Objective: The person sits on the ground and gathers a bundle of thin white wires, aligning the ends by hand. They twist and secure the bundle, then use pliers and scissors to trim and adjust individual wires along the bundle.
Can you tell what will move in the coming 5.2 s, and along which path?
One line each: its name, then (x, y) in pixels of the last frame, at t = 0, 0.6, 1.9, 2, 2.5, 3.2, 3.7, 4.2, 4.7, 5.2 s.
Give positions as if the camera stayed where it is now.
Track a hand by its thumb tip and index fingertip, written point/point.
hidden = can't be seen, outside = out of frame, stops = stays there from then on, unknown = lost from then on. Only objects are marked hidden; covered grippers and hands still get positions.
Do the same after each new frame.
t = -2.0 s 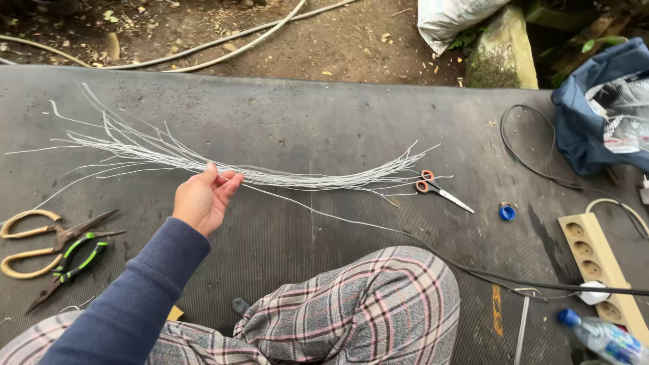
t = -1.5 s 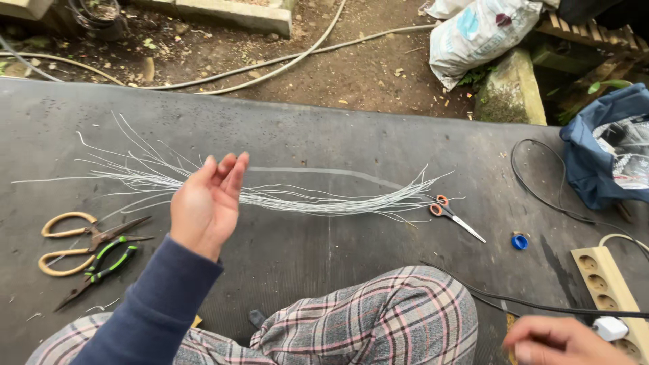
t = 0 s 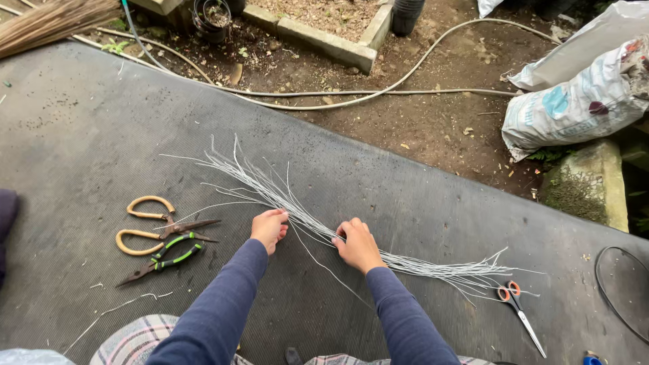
bundle of thin white wires: (333, 237) (329, 232) (321, 243) (321, 243) (324, 249) stops
single thin white wire: hidden hidden hidden hidden hidden (266, 186) (255, 199) (282, 199) (299, 203) (325, 208)
left hand: (293, 204)/(291, 201) (282, 214)/(278, 206) (278, 211)/(274, 200) (283, 212)/(277, 198) (287, 223)/(269, 204) (262, 186)/(278, 190) (287, 200)/(292, 185) (290, 193)/(300, 192) (282, 190)/(291, 194) (281, 193)/(291, 197)
right hand: (329, 236)/(336, 228) (326, 219)/(328, 219) (332, 211)/(331, 204) (323, 215)/(320, 208) (298, 221)/(291, 210) (330, 218)/(326, 207) (329, 218)/(324, 212) (335, 215)/(331, 209) (340, 214)/(347, 213) (347, 205)/(335, 203)

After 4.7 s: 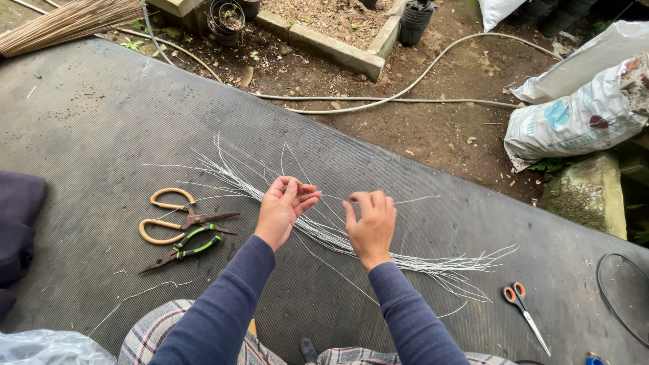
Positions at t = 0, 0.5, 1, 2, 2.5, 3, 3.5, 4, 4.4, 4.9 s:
single thin white wire: (306, 191) (330, 197) (361, 198) (302, 240) (307, 248) (312, 252) (305, 270) (301, 271) (305, 247) (325, 186)
left hand: (290, 177)/(299, 182) (289, 181)/(299, 186) (307, 193)/(313, 198) (265, 167)/(277, 168) (264, 168)/(277, 170) (242, 162)/(255, 159) (241, 165)/(253, 161) (228, 160)/(240, 153) (249, 153)/(256, 145) (317, 192)/(318, 187)
right hand: (344, 203)/(351, 202) (351, 196)/(339, 194) (344, 197)/(329, 196) (311, 239)/(311, 250) (310, 252)/(309, 265) (311, 240)/(314, 248) (303, 261)/(310, 266) (301, 275)/(313, 276) (302, 264)/(312, 260) (332, 190)/(332, 181)

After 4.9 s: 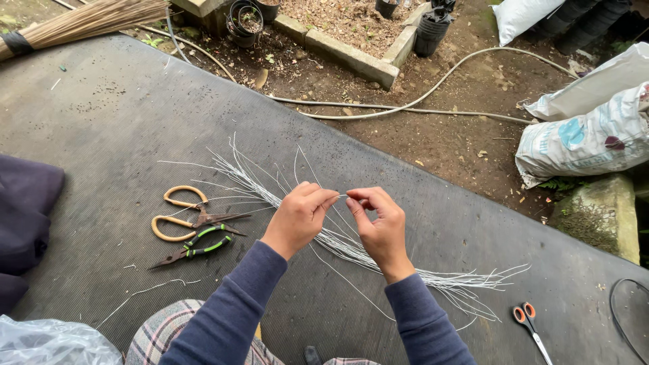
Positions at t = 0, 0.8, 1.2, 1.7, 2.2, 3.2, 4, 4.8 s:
single thin white wire: (343, 195) (257, 215) (240, 215) (240, 199) (284, 173) (265, 108) (335, 132) (410, 174)
green and black needle-nose pliers: (195, 248) (195, 248) (195, 248) (195, 248) (195, 248) (209, 268) (407, 235) (385, 228)
left hand: (333, 200)/(335, 195) (335, 208)/(338, 205) (331, 216)/(333, 214) (328, 218)/(332, 210) (310, 193)/(308, 189) (302, 183)/(303, 183) (344, 211)/(346, 214) (359, 244)/(363, 246)
right hand: (349, 199)/(351, 190) (345, 211)/(346, 205) (339, 217)/(340, 213) (335, 223)/(338, 221) (318, 215)/(320, 215) (210, 284)/(214, 268) (397, 260)/(390, 243) (368, 237)/(366, 240)

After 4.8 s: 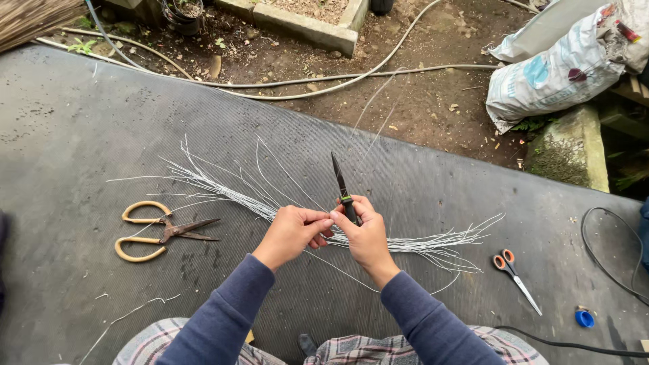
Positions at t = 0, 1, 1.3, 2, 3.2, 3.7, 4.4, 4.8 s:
single thin white wire: (367, 142) (270, 128) (266, 126) (261, 123) (274, 129) (301, 130) (346, 144) (352, 145)
green and black needle-nose pliers: (347, 201) (303, 271) stops
left hand: (328, 220)/(333, 221) (291, 188)/(295, 191) (289, 189)/(293, 191) (282, 187)/(287, 190) (303, 203)/(306, 201) (311, 210)/(313, 208) (315, 215)/(318, 218) (316, 216)/(323, 216)
right hand: (334, 213)/(334, 215) (417, 352)/(365, 337) outside outside (307, 232)/(312, 224) (316, 227)/(317, 223) (320, 223)/(322, 221) (321, 223)/(321, 219)

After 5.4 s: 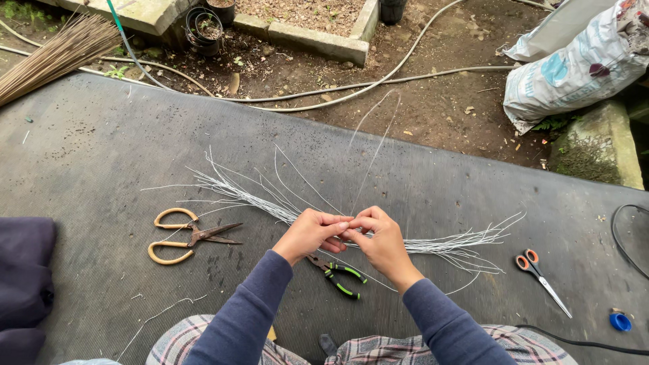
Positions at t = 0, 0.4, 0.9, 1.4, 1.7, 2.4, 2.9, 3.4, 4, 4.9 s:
single thin white wire: (368, 150) (350, 143) (309, 137) (317, 136) (306, 146) (273, 139) (264, 138) (254, 138) (235, 146) (247, 159)
green and black needle-nose pliers: (334, 274) (334, 274) (334, 274) (334, 274) (334, 274) (334, 274) (334, 274) (332, 271) (359, 254) (339, 248)
left hand: (344, 223)/(352, 220) (342, 213)/(347, 213) (333, 202)/(341, 199) (339, 217)/(348, 211) (338, 215)/(343, 212) (335, 209)/(337, 209) (326, 203)/(328, 202) (320, 199)/(322, 198) (316, 192)/(318, 189) (320, 197)/(323, 193)
right hand: (346, 232)/(348, 227) (346, 228)/(350, 226) (344, 231)/(340, 236) (349, 232)/(346, 236) (347, 228)/(344, 232) (343, 228)/(346, 225) (334, 242)/(341, 230) (337, 293)/(341, 279) (361, 273)/(354, 264) (343, 266)/(327, 254)

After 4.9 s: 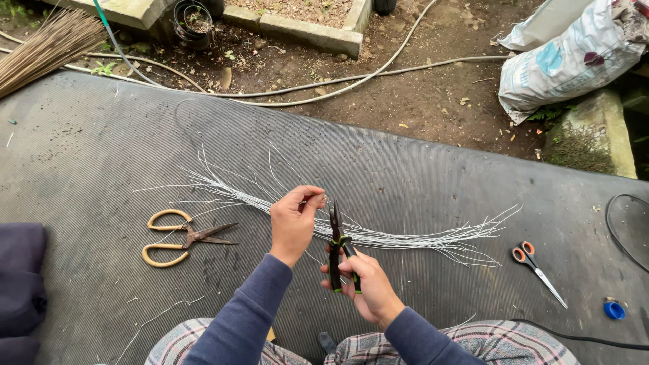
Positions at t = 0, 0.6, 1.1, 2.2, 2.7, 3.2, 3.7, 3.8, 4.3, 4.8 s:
single thin white wire: (243, 157) (265, 150) (255, 153) (234, 177) (228, 178) (234, 184) (242, 185) (241, 185) (238, 186) (219, 177)
left hand: (319, 194)/(321, 190) (319, 197)/(322, 192) (319, 195)/(322, 191) (311, 193)/(313, 193) (312, 195)/(314, 195) (308, 193)/(310, 193) stops
right hand: (343, 263)/(327, 251) (344, 260)/(335, 261) (348, 259)/(329, 256) (328, 265)/(331, 264) (329, 261)/(330, 257) (329, 258)/(320, 249) (330, 258)/(322, 258) stops

